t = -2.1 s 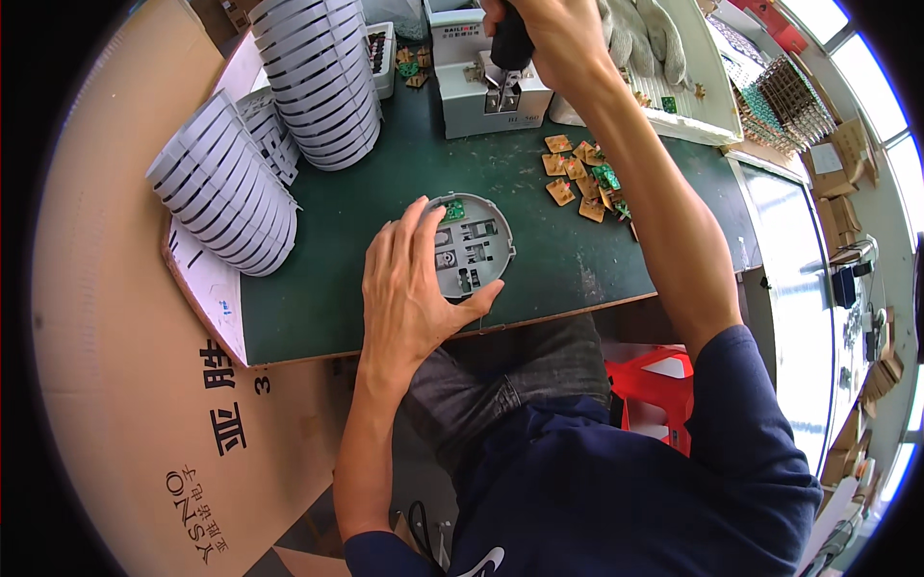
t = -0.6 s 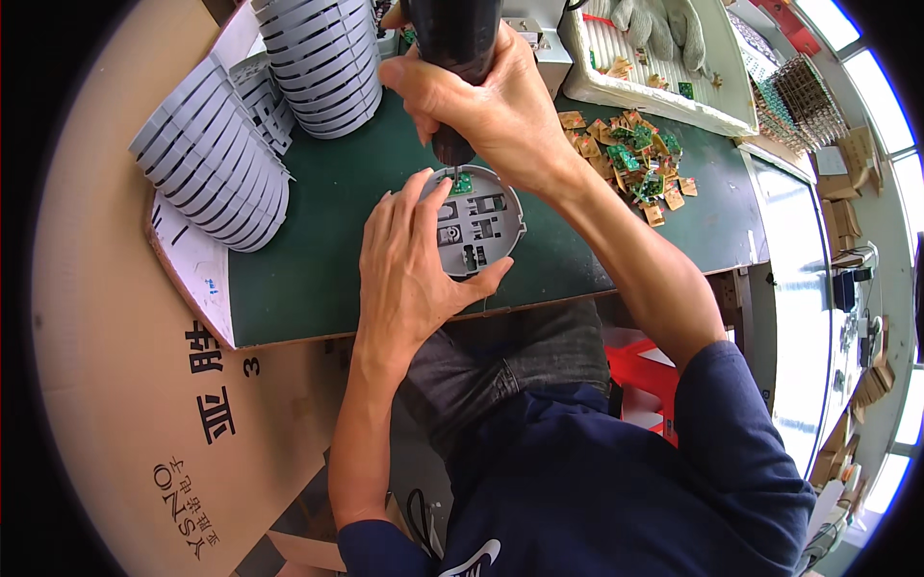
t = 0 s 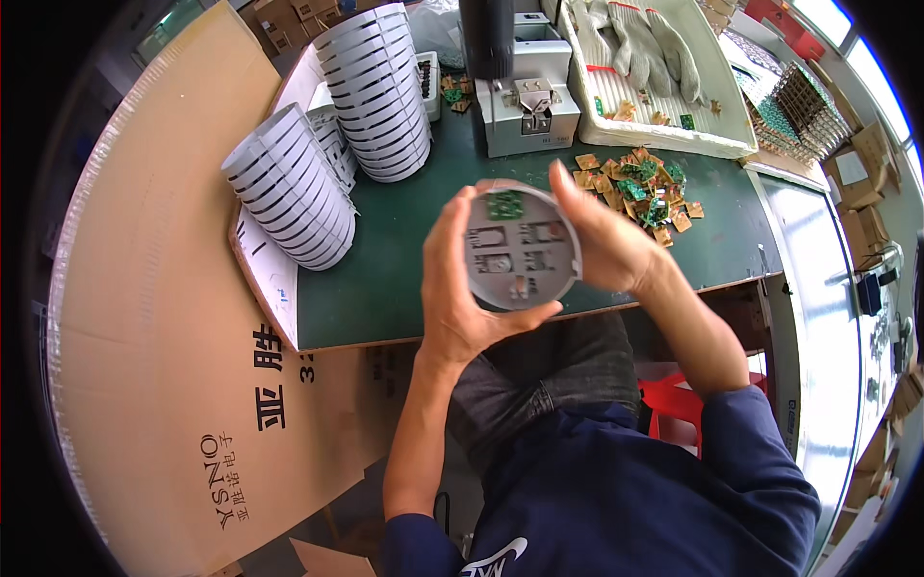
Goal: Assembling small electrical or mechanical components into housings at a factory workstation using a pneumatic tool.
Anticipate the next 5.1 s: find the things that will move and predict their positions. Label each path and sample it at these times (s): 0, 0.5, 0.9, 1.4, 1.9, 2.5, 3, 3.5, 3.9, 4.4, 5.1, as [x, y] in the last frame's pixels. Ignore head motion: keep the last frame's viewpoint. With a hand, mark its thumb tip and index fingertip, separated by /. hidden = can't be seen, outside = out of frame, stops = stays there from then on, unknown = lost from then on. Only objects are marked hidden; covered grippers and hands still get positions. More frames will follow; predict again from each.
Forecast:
round gray plastic housing: [517, 247] [807, 223] [826, 318] stops
round gray plastic housing: hidden hidden [263, 143] [336, 195] [489, 256] [471, 250] [472, 257] [391, 502] hidden hidden hidden
small green and tan circuit board: hidden hidden hidden [677, 237] [633, 238] [568, 243] [587, 239] [580, 248] [574, 256] [564, 269] [548, 270]
left hand: [558, 303]/[459, 196] [216, 154]/[206, 135] [252, 136]/[248, 137] [369, 240]/[321, 168] [509, 288]/[477, 206] [402, 230]/[489, 207] [406, 249]/[484, 216] [366, 521]/[371, 483] [340, 569]/[335, 533] [544, 285]/[539, 261] [562, 290]/[539, 255]
right hand: [554, 163]/[499, 187] [766, 253]/[793, 196] [796, 254]/[811, 226] [670, 249]/[681, 234] [628, 254]/[632, 225] [581, 256]/[568, 231] [592, 250]/[586, 227] [615, 222]/[610, 205] [619, 225]/[616, 207] [553, 298]/[554, 259] [557, 288]/[541, 237]

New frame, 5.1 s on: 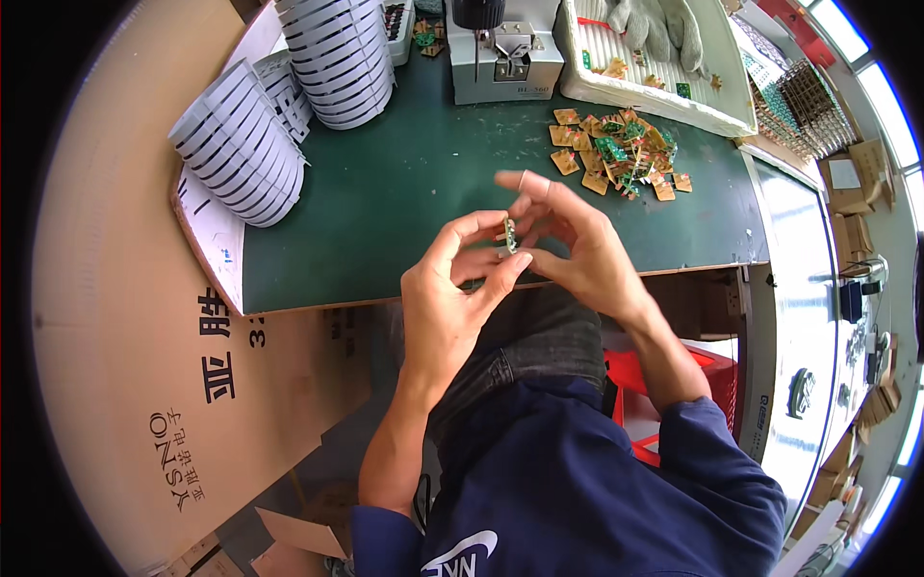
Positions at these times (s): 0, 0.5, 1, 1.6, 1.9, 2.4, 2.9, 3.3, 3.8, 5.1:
round gray plastic housing: hidden hidden hidden hidden hidden hidden [200, 107] [220, 93] [380, 179] [484, 211]
small green and tan circuit board: [510, 234] [526, 232] [518, 245] [524, 236] [513, 235] [524, 235] [540, 225] [551, 210] [549, 208] [560, 171]
left hand: [525, 258]/[500, 217] [510, 261]/[505, 215] [503, 253]/[500, 236] [515, 264]/[497, 235] [501, 257]/[496, 238] [492, 261]/[486, 233] [411, 226]/[392, 194] [250, 90]/[213, 71] [429, 230]/[376, 116] [504, 241]/[475, 171]
right hand: [520, 255]/[504, 197] [527, 255]/[502, 228] [515, 265]/[495, 235] [520, 259]/[502, 220] [509, 258]/[493, 219] [512, 260]/[499, 218] [536, 246]/[529, 205] [556, 231]/[545, 192] [551, 231]/[548, 198] [555, 197]/[555, 164]

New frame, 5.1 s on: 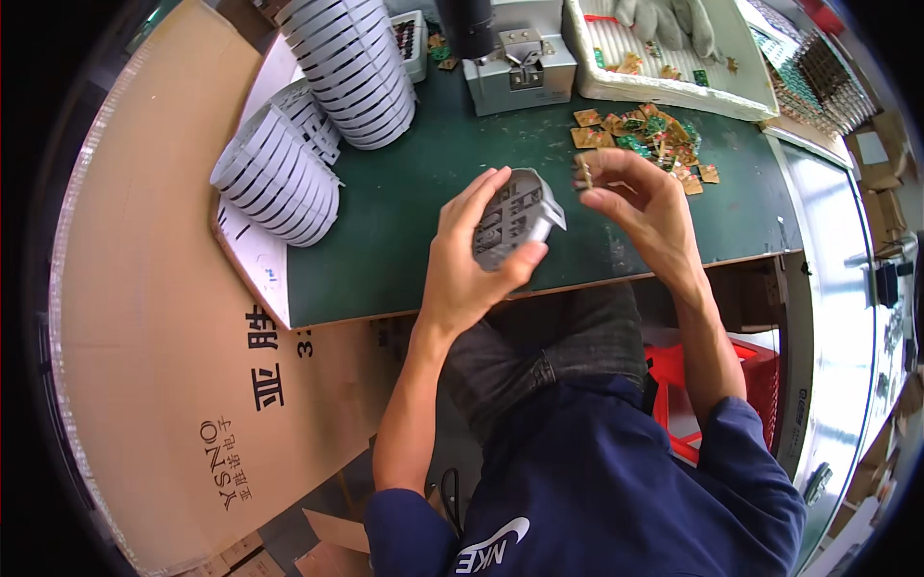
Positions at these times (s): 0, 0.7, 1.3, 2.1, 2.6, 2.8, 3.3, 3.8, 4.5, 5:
black electric screwdriver: [466, 26] [466, 26] [466, 26] [401, 13] [530, 3] [530, 21] [530, 59] [512, 64] [520, 14] outside
round gray plastic housing: [513, 219] [527, 220] [525, 217] [520, 220] [524, 219] [523, 219] [525, 218] [526, 217] [521, 220] [596, 192]
small green and tan circuit board: [583, 175] [511, 185] [513, 186] [514, 185] [514, 185] [514, 185] [514, 185] [514, 185] [514, 185] hidden
left hand: [533, 247]/[502, 180] [556, 255]/[489, 172] [559, 253]/[498, 188] [551, 255]/[498, 190] [556, 259]/[499, 192] [553, 258]/[500, 189] [557, 256]/[499, 188] [559, 255]/[500, 187] [274, 140]/[222, 126] [248, 137]/[235, 125]
right hand: [582, 200]/[579, 167] [528, 192]/[515, 165] [534, 195]/[528, 180] outside outside outside [456, 30]/[448, 19] [440, 61]/[467, 76] [480, 97]/[496, 59] [613, 217]/[613, 174]

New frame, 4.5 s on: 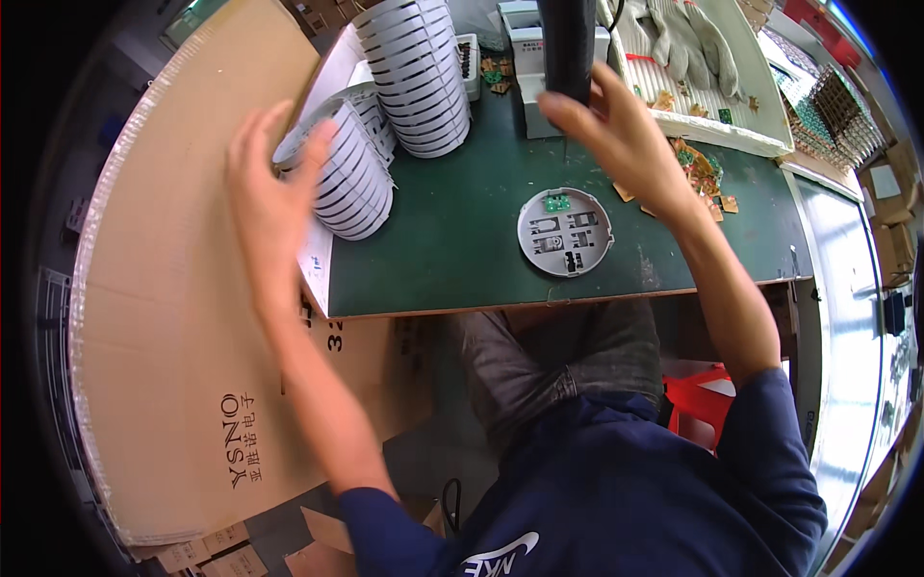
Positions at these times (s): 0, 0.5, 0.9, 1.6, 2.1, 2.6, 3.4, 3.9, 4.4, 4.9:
black electric screwdriver: [567, 46] [466, 3] stops
round gray plastic housing: [564, 232] [635, 209] [847, 292] [814, 389] stops
round gray plastic housing: [308, 133] [301, 127] [460, 201] [543, 227] [498, 231] [532, 230] [543, 231] stops
small green and tan circuit board: hidden hidden hidden hidden [610, 186] [609, 208] [600, 236] [599, 258] [601, 255] [590, 257]
left hand: [347, 130]/[289, 110] [308, 127]/[291, 116] [476, 248]/[437, 155] [572, 264]/[529, 180] [421, 227]/[513, 188] [521, 250]/[533, 204] [591, 249]/[585, 236] [578, 263]/[575, 250] [578, 270]/[569, 257] [574, 268]/[559, 257]
right hand: [538, 118]/[550, 86] [643, 238]/[644, 198] [864, 287]/[874, 290] [610, 190]/[626, 177] [611, 179]/[605, 175] [623, 199]/[593, 176] [598, 260]/[591, 223] [598, 273]/[583, 236] [600, 273]/[589, 228] [589, 275]/[581, 236]

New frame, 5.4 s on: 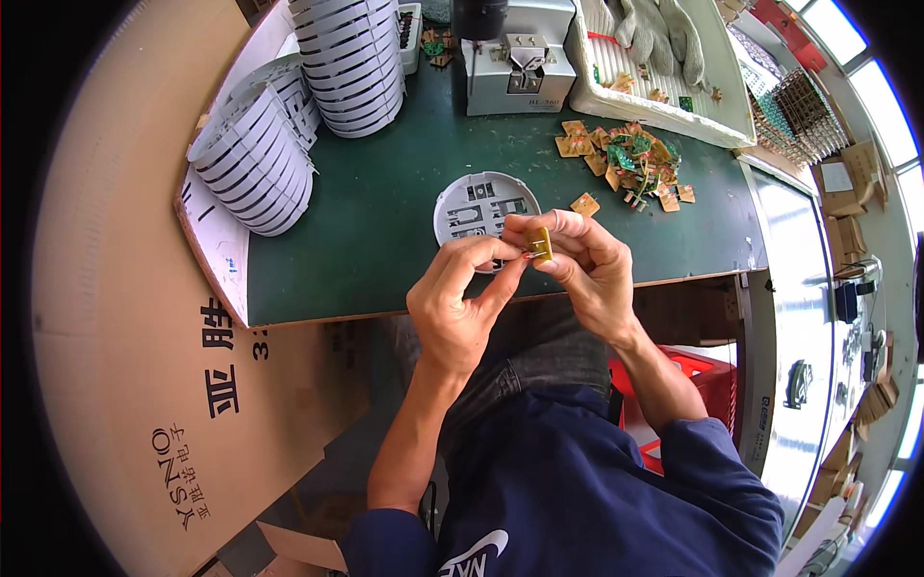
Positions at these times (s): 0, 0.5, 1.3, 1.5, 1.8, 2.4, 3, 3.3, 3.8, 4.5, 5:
black electric screwdriver: [479, 17] [479, 17] [479, 17] [536, 12] [553, 6] [549, 56] [525, 66] [495, 70] [484, 42] [459, 42] [459, 42]
round gray plastic housing: [488, 222] [492, 225] [493, 221] [495, 223] [496, 222] [495, 221] [498, 222] [496, 220] [495, 223] [818, 239] [817, 331]
small green and tan circuit board: [539, 245] [483, 187] [486, 189] [486, 189] [486, 189] [486, 189] [486, 189] [486, 189] [486, 189] hidden hidden
left hand: [519, 260]/[503, 244] [531, 258]/[465, 180] [526, 254]/[460, 194] [534, 260]/[469, 193] [529, 259]/[469, 193] [530, 258]/[468, 192] [534, 258]/[470, 190] [533, 257]/[471, 191] [533, 250]/[467, 185] [261, 119]/[226, 97] [280, 134]/[240, 87]
right hand: [536, 259]/[529, 217] [495, 198]/[483, 170] outside outside outside [497, 16]/outside [466, 46]/[472, 43] [437, 68]/[458, 74] [418, 68]/[429, 29] [812, 248]/[827, 225] [710, 233]/[706, 196]

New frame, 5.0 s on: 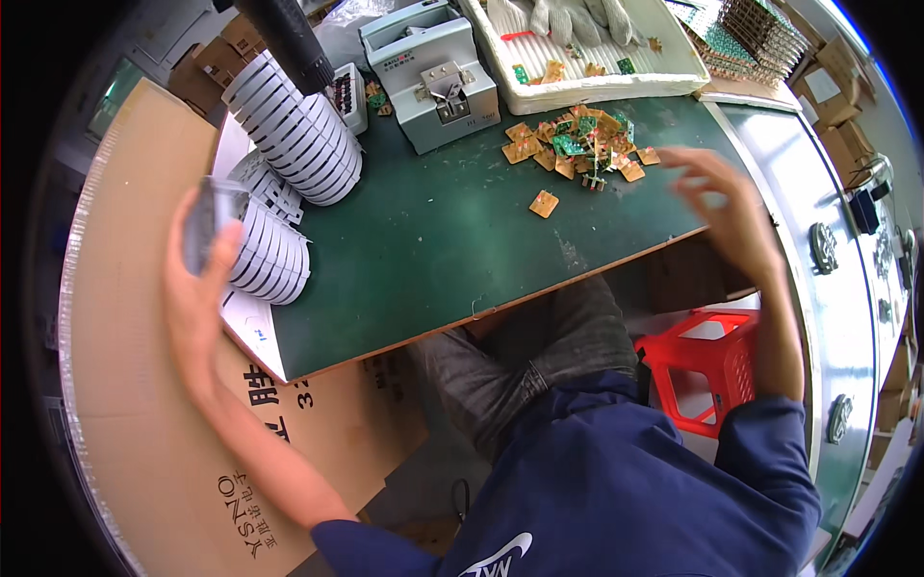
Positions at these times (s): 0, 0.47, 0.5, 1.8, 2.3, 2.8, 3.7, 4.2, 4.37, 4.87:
round gray plastic housing: [214, 226] [428, 261] [428, 261] [460, 249] [465, 240] stops
small green and tan circuit board: [544, 203] [551, 194] [551, 194] [537, 202] [509, 209] [520, 222] [507, 237] [495, 252] [501, 245] [507, 230]
left hand: [257, 225]/[219, 191] [469, 287]/[396, 213] [468, 289]/[397, 212] [489, 270]/[454, 215] [520, 223]/[500, 193] [497, 239]/[490, 217] [503, 252]/[491, 242] [480, 268]/[488, 256] [491, 269]/[503, 262] [497, 246]/[490, 226]
right hand: [688, 187]/[672, 151] [559, 207]/[547, 188] [559, 206]/[548, 188] [551, 205]/[538, 185] [526, 228]/[510, 184] [529, 239]/[515, 201] [512, 257]/[500, 220] [524, 239]/[493, 223] [519, 237]/[488, 234] [518, 247]/[493, 216]

